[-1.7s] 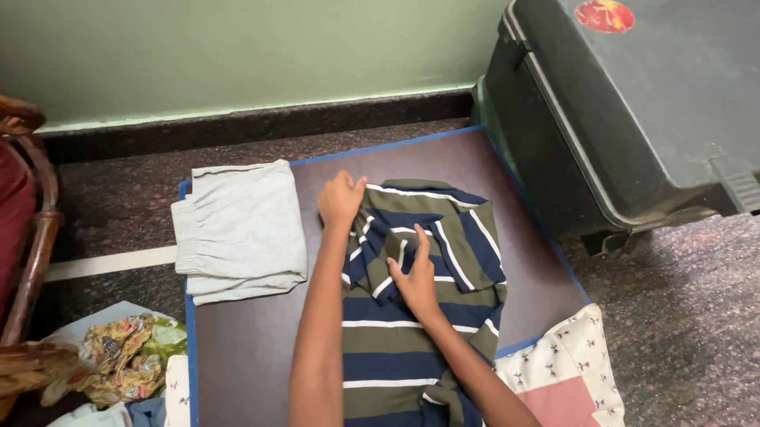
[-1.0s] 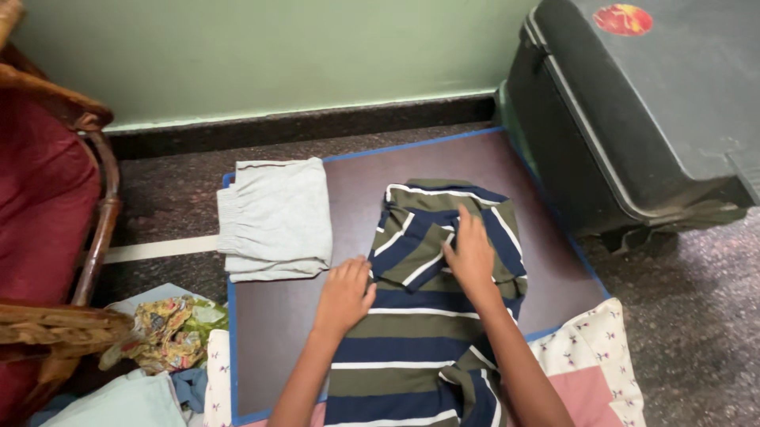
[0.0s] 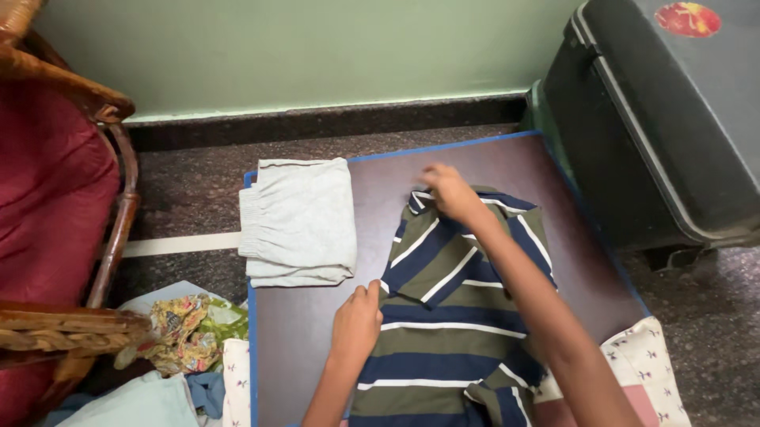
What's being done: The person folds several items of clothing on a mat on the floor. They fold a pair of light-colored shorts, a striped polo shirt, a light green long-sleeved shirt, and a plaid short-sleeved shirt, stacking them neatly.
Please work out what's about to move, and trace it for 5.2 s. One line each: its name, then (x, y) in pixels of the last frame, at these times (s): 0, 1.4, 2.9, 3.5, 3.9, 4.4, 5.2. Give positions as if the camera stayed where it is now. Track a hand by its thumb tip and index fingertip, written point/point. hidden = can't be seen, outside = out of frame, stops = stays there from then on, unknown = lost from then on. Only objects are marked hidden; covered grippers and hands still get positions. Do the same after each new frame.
green and navy striped polo shirt: (454, 311) (463, 308) (455, 310) (464, 303) (460, 319) (463, 324) (459, 299)
left hand: (374, 309)/(375, 286) (398, 298)/(393, 277) (419, 208)/(403, 211) (415, 177)/(401, 183) (445, 291)/(432, 263) (450, 280)/(444, 261) (459, 220)/(436, 188)
right hand: (430, 191)/(416, 179) (402, 253)/(396, 215) (429, 216)/(434, 191) (449, 210)/(460, 188) (468, 261)/(459, 244) (472, 272)/(462, 255) (480, 289)/(468, 270)

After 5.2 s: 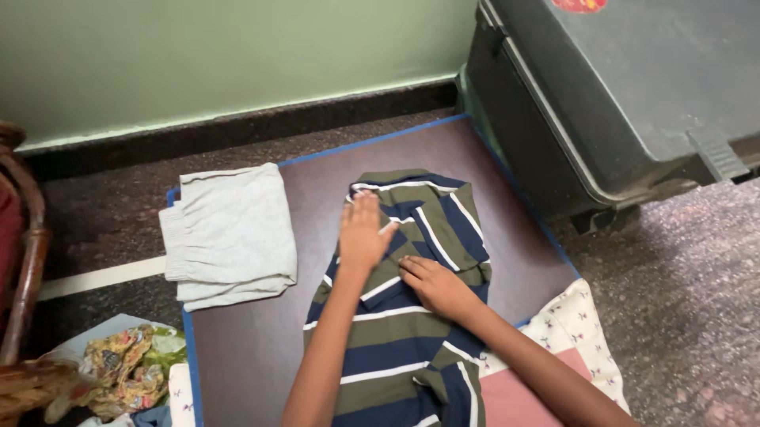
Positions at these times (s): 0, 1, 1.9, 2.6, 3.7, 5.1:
green and navy striped polo shirt: (398, 302) (396, 319) (390, 349) (394, 336) (391, 266) (410, 341)
left hand: (392, 224)/(367, 195) (397, 283)/(397, 259) (396, 327)/(389, 289) outside (367, 279)/(328, 241) (295, 295)/(313, 232)
right hand: (416, 291)/(402, 273) (427, 280)/(421, 255) (413, 323)/(405, 286) (500, 410)/(481, 387) (443, 246)/(448, 211) (515, 243)/(506, 218)

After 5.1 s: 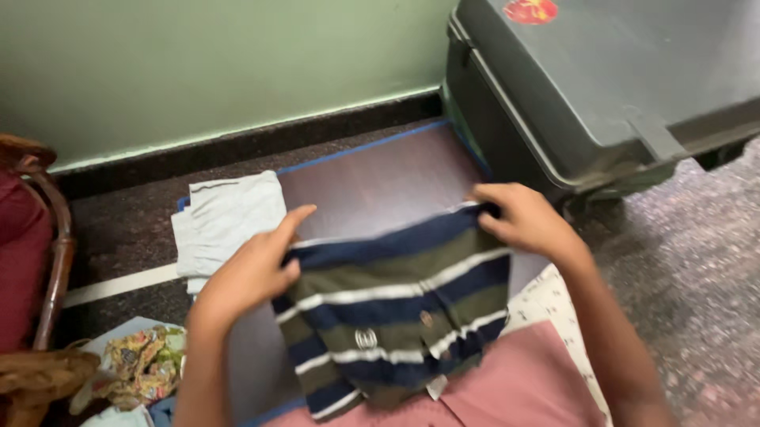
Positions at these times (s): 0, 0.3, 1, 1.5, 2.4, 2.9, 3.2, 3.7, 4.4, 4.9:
green and navy striped polo shirt: (394, 308) (381, 209) (376, 249) (404, 260) (383, 255) (390, 257) (386, 250) (396, 278) (393, 264) (366, 257)
left hand: (290, 271)/(305, 216) (298, 174)/(306, 160) (318, 300)/(323, 280) (283, 256)/(291, 223) (322, 241)/(301, 220) (338, 217)/(329, 204) (336, 278)/(338, 267) (384, 282)/(373, 263) (343, 261)/(319, 244) (337, 253)/(343, 238)
right hand: (485, 218)/(477, 197) (429, 144)/(423, 134) (462, 260)/(447, 243) (522, 207)/(517, 187) (428, 203)/(444, 176) (420, 191)/(423, 179) (480, 239)/(470, 223) (429, 266)/(416, 241) (449, 239)/(473, 221) (338, 257)/(344, 209)

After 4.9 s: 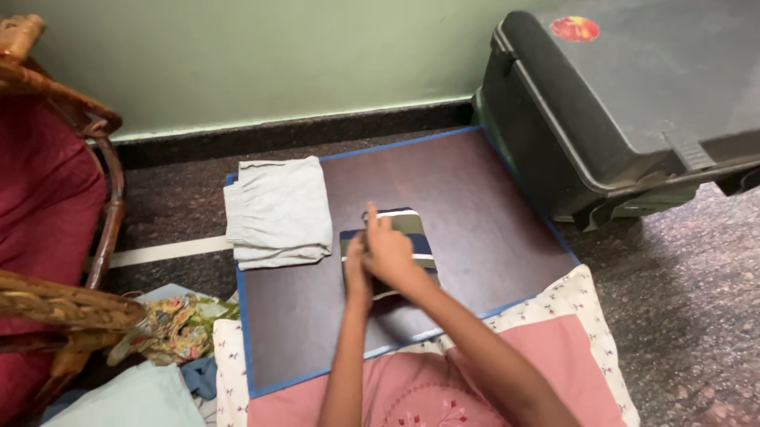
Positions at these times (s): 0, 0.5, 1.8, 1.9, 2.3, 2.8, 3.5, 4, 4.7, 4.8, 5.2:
green and navy striped polo shirt: (398, 251) (384, 258) (345, 268) (348, 272) (351, 272) (341, 173) (350, 194) stops
light green button-up shirt: (125, 399) (125, 399) (125, 399) (125, 399) (125, 399) (125, 399) (125, 399) (107, 409) outside outside (359, 297)
left hand: (365, 247)/(370, 235) (370, 256)/(357, 240) (367, 256)/(361, 237) (366, 256)/(357, 237) (369, 261)/(353, 239) (371, 269)/(355, 248) (345, 313)/(326, 291) outside/(156, 411) outside outside (72, 298)/(75, 280)
right hand: (368, 251)/(376, 205) (396, 245)/(395, 219) (374, 269)/(371, 238) (386, 261)/(399, 232) (379, 255)/(395, 235) (373, 169)/(388, 155) (447, 213)/(456, 196) (429, 241)/(426, 230) (355, 353)/(332, 315) (360, 374)/(339, 340) (645, 153)/(623, 152)

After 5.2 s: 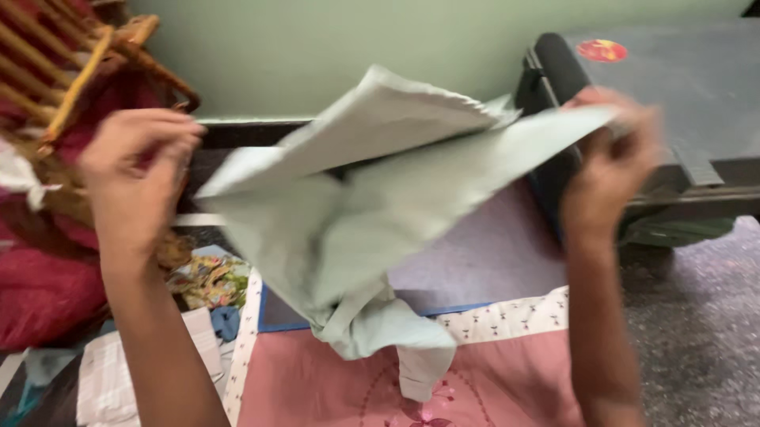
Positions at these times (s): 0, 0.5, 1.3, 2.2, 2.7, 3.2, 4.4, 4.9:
light green button-up shirt: (362, 213) (539, 205) (461, 257) (439, 228) (446, 151) (424, 153) (429, 248) (427, 271)
left hand: (184, 147)/(188, 136) (421, 273)/(412, 262) (342, 197)/(342, 185) (338, 213)/(343, 196) (251, 47)/outside outside (345, 187)/(337, 154) (465, 185)/(466, 150)
right hand: (589, 117)/(577, 120) (672, 11)/(678, 7) (708, 279)/(698, 272) (511, 169)/(507, 158) outside unknown

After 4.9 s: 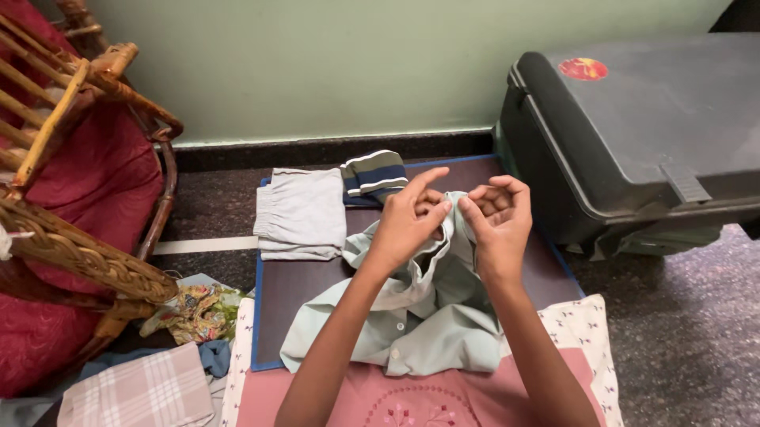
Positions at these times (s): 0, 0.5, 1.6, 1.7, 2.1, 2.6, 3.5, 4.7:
light green button-up shirt: (410, 302) (414, 305) (362, 179) (343, 144) (344, 159) (383, 251) (388, 261) (392, 262)
left hand: (449, 204)/(448, 168) (429, 222)/(437, 166) (297, 38)/(262, 3) (268, 5)/outside outside (327, 212)/(319, 194) (339, 297)/(329, 283) (467, 297)/(480, 277)
right hand: (463, 198)/(493, 177) (440, 220)/(450, 190) (499, 117)/(508, 94) (485, 86)/(493, 66) (432, 273)/(439, 262) (526, 275)/(525, 273) (540, 281)/(542, 261) (529, 296)/(534, 261)

